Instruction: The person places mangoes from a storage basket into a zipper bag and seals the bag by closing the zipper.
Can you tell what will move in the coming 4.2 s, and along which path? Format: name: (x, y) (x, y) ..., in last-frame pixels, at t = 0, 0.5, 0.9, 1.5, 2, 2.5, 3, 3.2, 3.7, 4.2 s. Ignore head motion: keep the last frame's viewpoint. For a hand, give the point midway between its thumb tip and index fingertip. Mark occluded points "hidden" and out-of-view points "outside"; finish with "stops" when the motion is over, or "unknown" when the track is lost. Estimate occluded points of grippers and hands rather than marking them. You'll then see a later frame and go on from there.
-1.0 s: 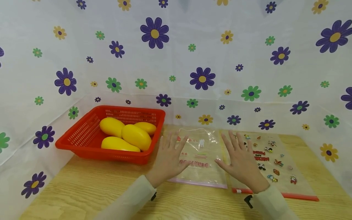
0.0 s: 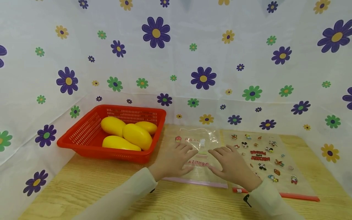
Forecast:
left hand: (189, 156) (183, 170) (182, 174) (182, 175) (182, 174) (181, 173) (182, 166) (184, 162) (184, 158) (183, 156)
right hand: (201, 156) (199, 168) (198, 175) (201, 177) (204, 175) (204, 173) (205, 167) (206, 166) (207, 163) (207, 161)

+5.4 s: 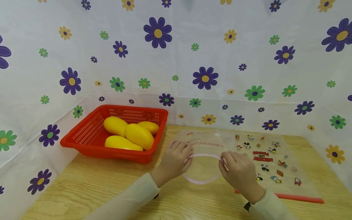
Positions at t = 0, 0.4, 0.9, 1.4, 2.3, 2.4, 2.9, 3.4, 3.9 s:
clear bag with pink zipper: (203, 155) (203, 155) (205, 157) (211, 158) (216, 156) stops
left hand: (185, 149) (185, 149) (189, 147) (192, 146) (171, 148) (167, 148) (147, 135) (137, 127) (139, 128)
right hand: (213, 155) (211, 156) (202, 155) (199, 150) (200, 148) (200, 147) stops

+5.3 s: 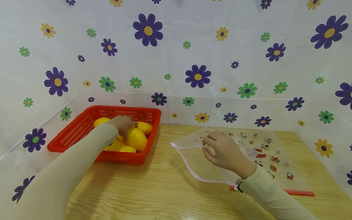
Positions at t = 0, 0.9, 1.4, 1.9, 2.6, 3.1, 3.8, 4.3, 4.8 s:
yellow mango: (133, 138) (132, 139) (133, 137) (133, 136) (135, 130) (132, 127) (133, 124) (142, 125) (148, 131)
left hand: (131, 133) (132, 134) (131, 132) (131, 132) (130, 128) (126, 125) (127, 122) (136, 125) (142, 131)

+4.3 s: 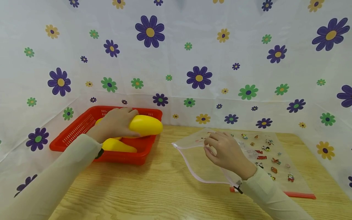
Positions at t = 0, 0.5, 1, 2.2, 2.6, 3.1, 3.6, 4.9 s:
yellow mango: (143, 125) (149, 131) (156, 143) (180, 168) (185, 167) (192, 167) (195, 169) (198, 175)
left hand: (137, 125) (143, 131) (149, 140) (170, 164) (175, 163) (182, 163) (187, 165) (193, 171)

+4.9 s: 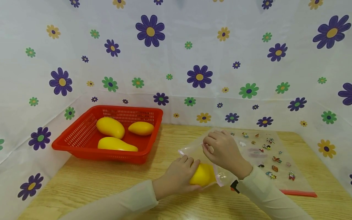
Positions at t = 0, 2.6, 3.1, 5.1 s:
clear bag with pink zipper: (217, 156) (207, 156) stops
yellow mango: (199, 174) (203, 157) (203, 153) hidden
left hand: (194, 170) (188, 148) (189, 142) (194, 149)
right hand: (197, 142) (191, 144) stops

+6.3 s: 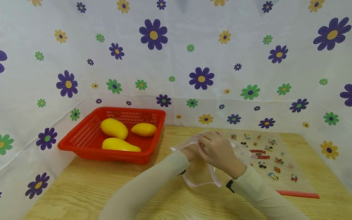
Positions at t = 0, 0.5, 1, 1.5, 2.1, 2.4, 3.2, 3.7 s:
left hand: (197, 145) (196, 150) (198, 157) (192, 155) (188, 165) (184, 169) (167, 154) (152, 135)

